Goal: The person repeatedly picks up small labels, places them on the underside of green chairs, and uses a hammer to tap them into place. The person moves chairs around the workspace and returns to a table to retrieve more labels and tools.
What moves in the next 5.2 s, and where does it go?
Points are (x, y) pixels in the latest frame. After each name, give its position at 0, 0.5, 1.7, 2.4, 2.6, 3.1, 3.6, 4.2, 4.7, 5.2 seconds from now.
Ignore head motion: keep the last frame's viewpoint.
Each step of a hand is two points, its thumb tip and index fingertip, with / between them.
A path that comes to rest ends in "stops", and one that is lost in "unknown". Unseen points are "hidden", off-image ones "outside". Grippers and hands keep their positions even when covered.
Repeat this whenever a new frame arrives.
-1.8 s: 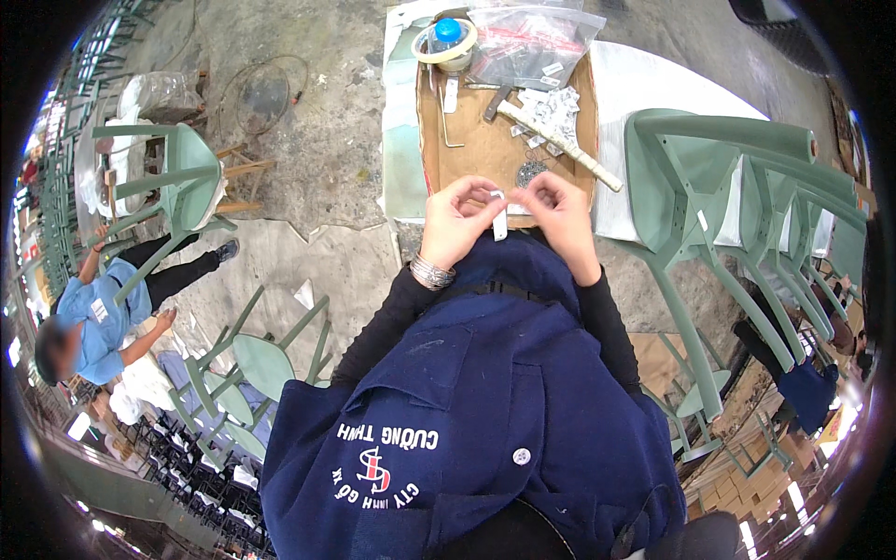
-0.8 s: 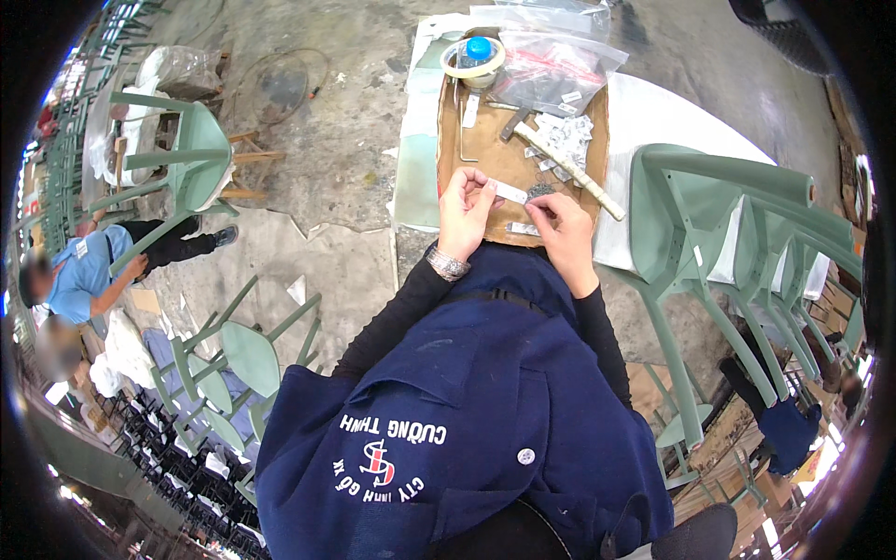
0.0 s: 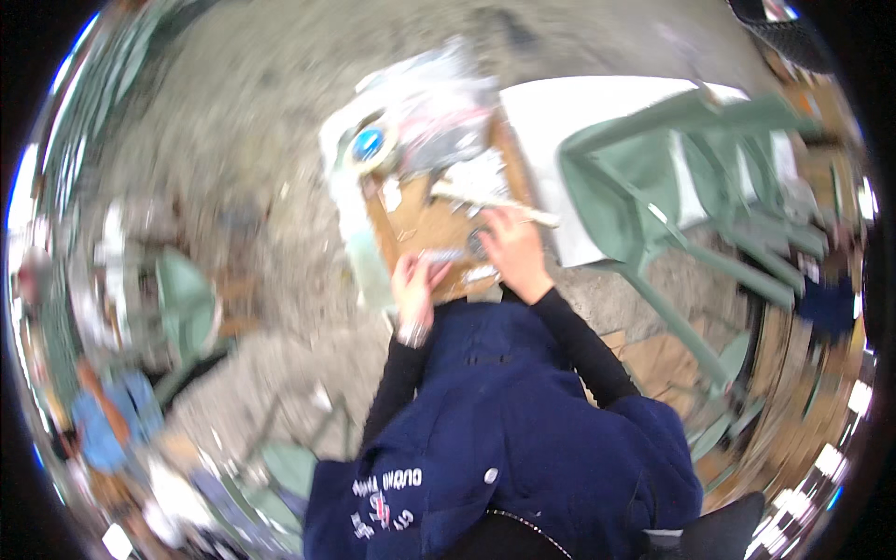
hammer with pale wrapped handle: (490, 203) (533, 279) (751, 336) (749, 237) (750, 214) (750, 210) (764, 214) (741, 195) (760, 202) (760, 195)
small silver label plate: (441, 256) (467, 275) (714, 316) (705, 193) (716, 184) stops
left hand: (424, 257)/(426, 256) (475, 291)/(471, 292) (731, 320)/(730, 317) (724, 201)/(723, 197) (731, 186)/(732, 185) (728, 182)/(727, 181) (727, 182)/(726, 180) (730, 180)/(734, 167) (731, 192)/(727, 163) (731, 183)/(725, 163)
right hand: (486, 235)/(487, 217) (531, 294)/(533, 280) (744, 340)/(743, 341) (749, 248)/(747, 248) (750, 229)/(749, 229) (750, 221)/(749, 218) (751, 219)/(752, 217) (742, 207)/(743, 207) (753, 209)/(751, 208) (756, 209)/(755, 209)

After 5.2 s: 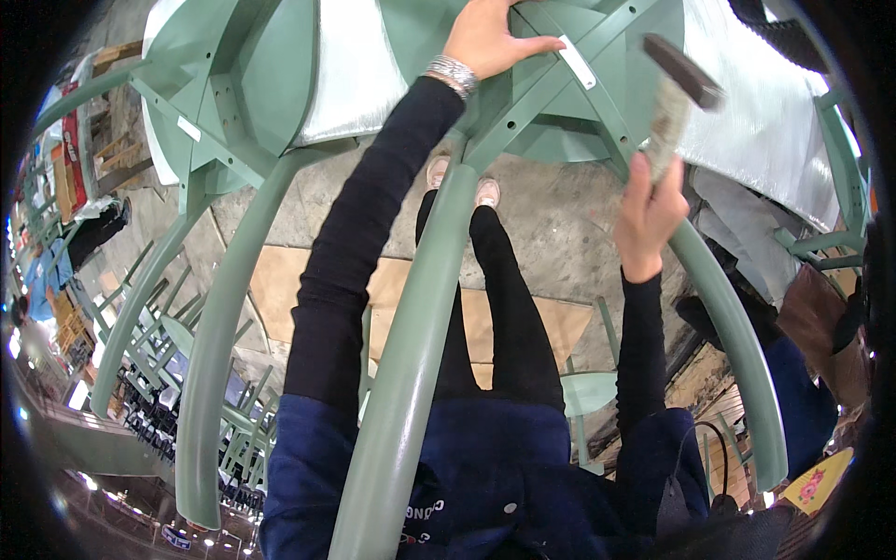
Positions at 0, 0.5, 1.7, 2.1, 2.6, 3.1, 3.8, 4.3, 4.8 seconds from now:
hammer with pale wrapped handle: (669, 119) (615, 132) (667, 219) (786, 286) (675, 294) (337, 332) (292, 384) (405, 185) (287, 291)
green wooden chair: (546, 53) (546, 53) (662, 72) (770, 135) (756, 87) (756, 87) (756, 87) (756, 87) hidden
green wooden chair: (224, 87) (224, 87) (224, 87) (224, 87) (224, 87) (224, 87) (369, 128) (499, 34) (371, 51)
left hand: (554, 47)/outside (559, 33)/outside (632, 432)/(622, 405) (770, 305)/(778, 296) (661, 318)/(687, 274) (354, 376)/(369, 375) (347, 410)/(309, 383) (395, 285)/(370, 263) (270, 337)/(259, 332)
right hand: (630, 154)/(641, 157) (604, 166)/(617, 171) (700, 271)/(713, 259) (785, 311)/(791, 302) (685, 317)/(686, 300) (245, 290)/(222, 244) (699, 349)/(714, 335) (521, 198)/(519, 173) (275, 334)/(272, 319)

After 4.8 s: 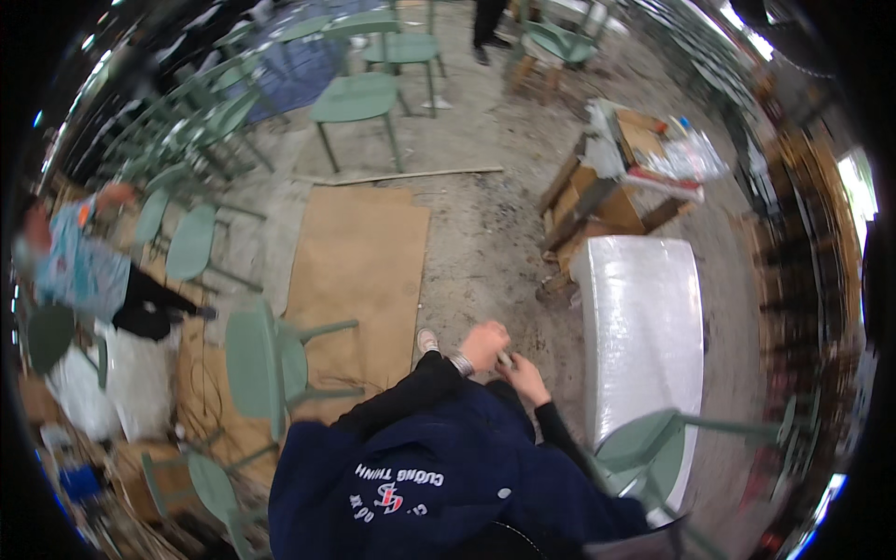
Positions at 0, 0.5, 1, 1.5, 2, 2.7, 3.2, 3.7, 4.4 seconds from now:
hammer with pale wrapped handle: (503, 358) (640, 180) (632, 133) stops
green wooden chair: (356, 95) (356, 95) (356, 95) (356, 95) (356, 95) (363, 101) (331, 99) (330, 168) (356, 139)
left hand: (493, 358)/(498, 348) (420, 292)/(415, 289) (374, 293)/(374, 300) (362, 248)/(363, 258) (342, 198)/(345, 204) (383, 244)/(392, 249) (293, 142)/(297, 149) (279, 144)/(286, 151) (244, 178)/(263, 185)
right hand: (499, 367)/(508, 363) (632, 171)/(627, 174) (463, 220)/(464, 222) (486, 198)/(486, 202) (387, 88)/(388, 90) (380, 40)/(379, 27) (347, 48)/(352, 43) (375, 126)/(382, 134) (360, 85)/(369, 90)

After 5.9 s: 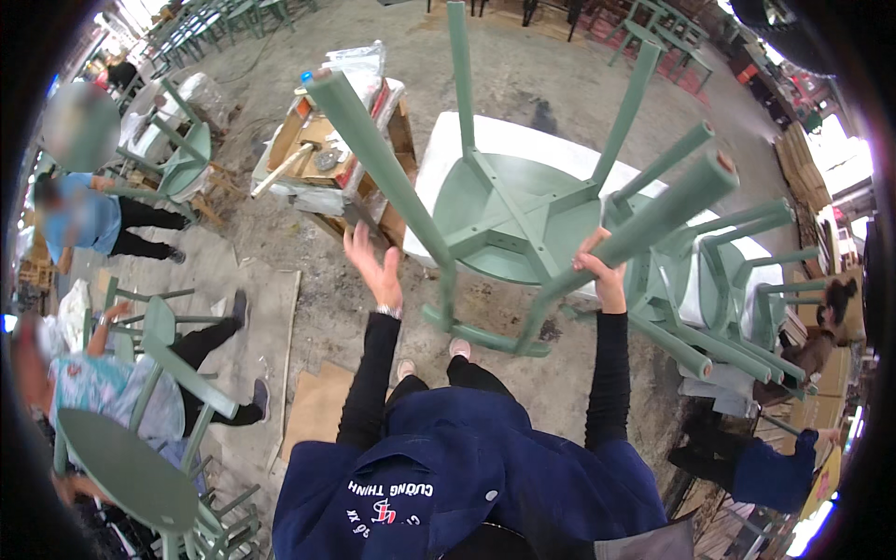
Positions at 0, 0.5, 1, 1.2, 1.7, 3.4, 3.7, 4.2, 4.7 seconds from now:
small silver label plate: hidden hidden (326, 186) (323, 186) (313, 185) (299, 172) (302, 176) (290, 173) (294, 165)
green wooden chair: (515, 221) (502, 216) stops
left hand: (391, 251)/(354, 236) (447, 303)/(447, 290) (317, 176)/(316, 172) (319, 190)/(317, 186) (307, 181)/(317, 172) (297, 174)/(299, 163) (298, 171)/(299, 165) (274, 159)/(274, 162) (277, 156)/(276, 159)
right hand: (578, 258)/(583, 254) (566, 314)/(572, 304) (429, 313)/(436, 309) (372, 270)/(382, 262) (310, 170)/(314, 166) (295, 161)/(304, 151) (305, 162)/(314, 157) (330, 169)/(333, 167) (296, 163)/(302, 165)

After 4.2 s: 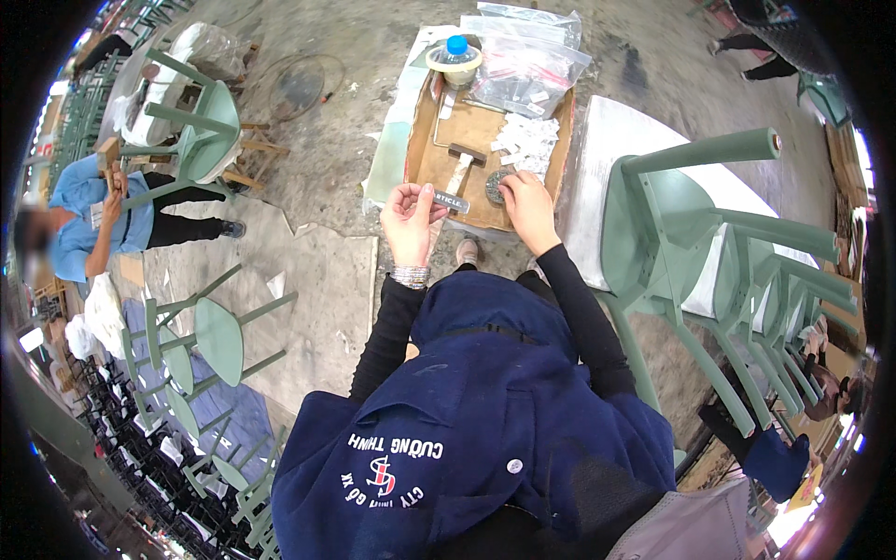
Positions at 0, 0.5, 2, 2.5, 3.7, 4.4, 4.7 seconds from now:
hammer with pale wrapped handle: (456, 179) (456, 179) (456, 179) (441, 203) (657, 339) (652, 318) (645, 325)
small silver label plate: (449, 202) (464, 197) (452, 217) (410, 213) (663, 297) stops
left hand: (428, 187)/(425, 189) (442, 189)/(437, 191) (428, 210)/(425, 211) (390, 228)/(386, 220) (650, 291)/(653, 288) stops
right hand: (503, 190)/(506, 187) (482, 206)/(487, 206) (472, 217)/(468, 216) (429, 202)/(450, 205) (648, 335)/(643, 339) (644, 322)/(644, 327) (635, 323)/(635, 330)

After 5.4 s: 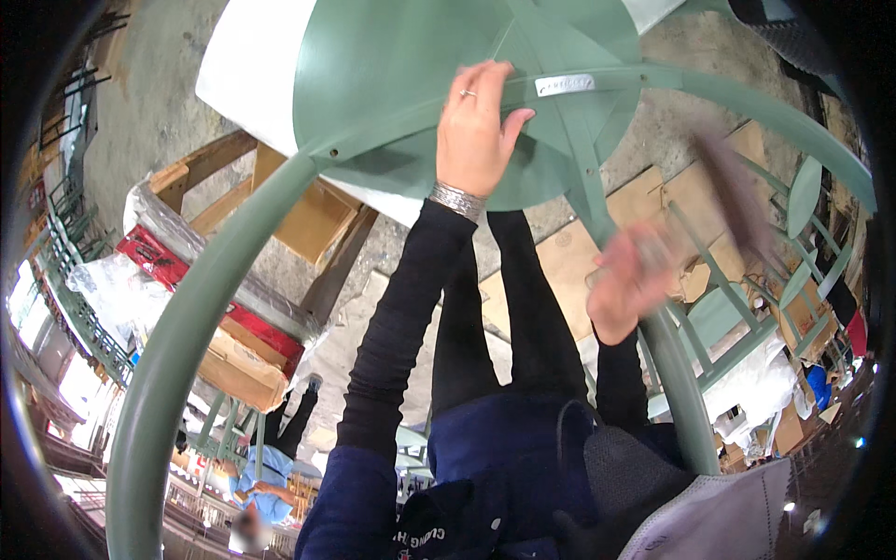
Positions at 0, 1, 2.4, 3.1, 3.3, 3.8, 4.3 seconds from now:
hammer with pale wrapped handle: (686, 238) (613, 182) (196, 328) (179, 377) stops
clear zip bag with red stripe: hidden hidden (125, 332) (193, 450) (191, 418) (206, 463) (218, 491)
left hand: (531, 111)/(507, 69) (529, 115)/(471, 51) (128, 301)/(122, 293) (202, 432)/(201, 427) (195, 415)/(203, 406) (183, 440)/(196, 445) (224, 482)/(220, 473)
right hand: (599, 228)/(612, 216) (575, 195)/(596, 189) (202, 321)/(184, 309) (183, 432)/(172, 431) (186, 405)/(165, 381) (210, 439)/(202, 441) (213, 476)/(213, 474)

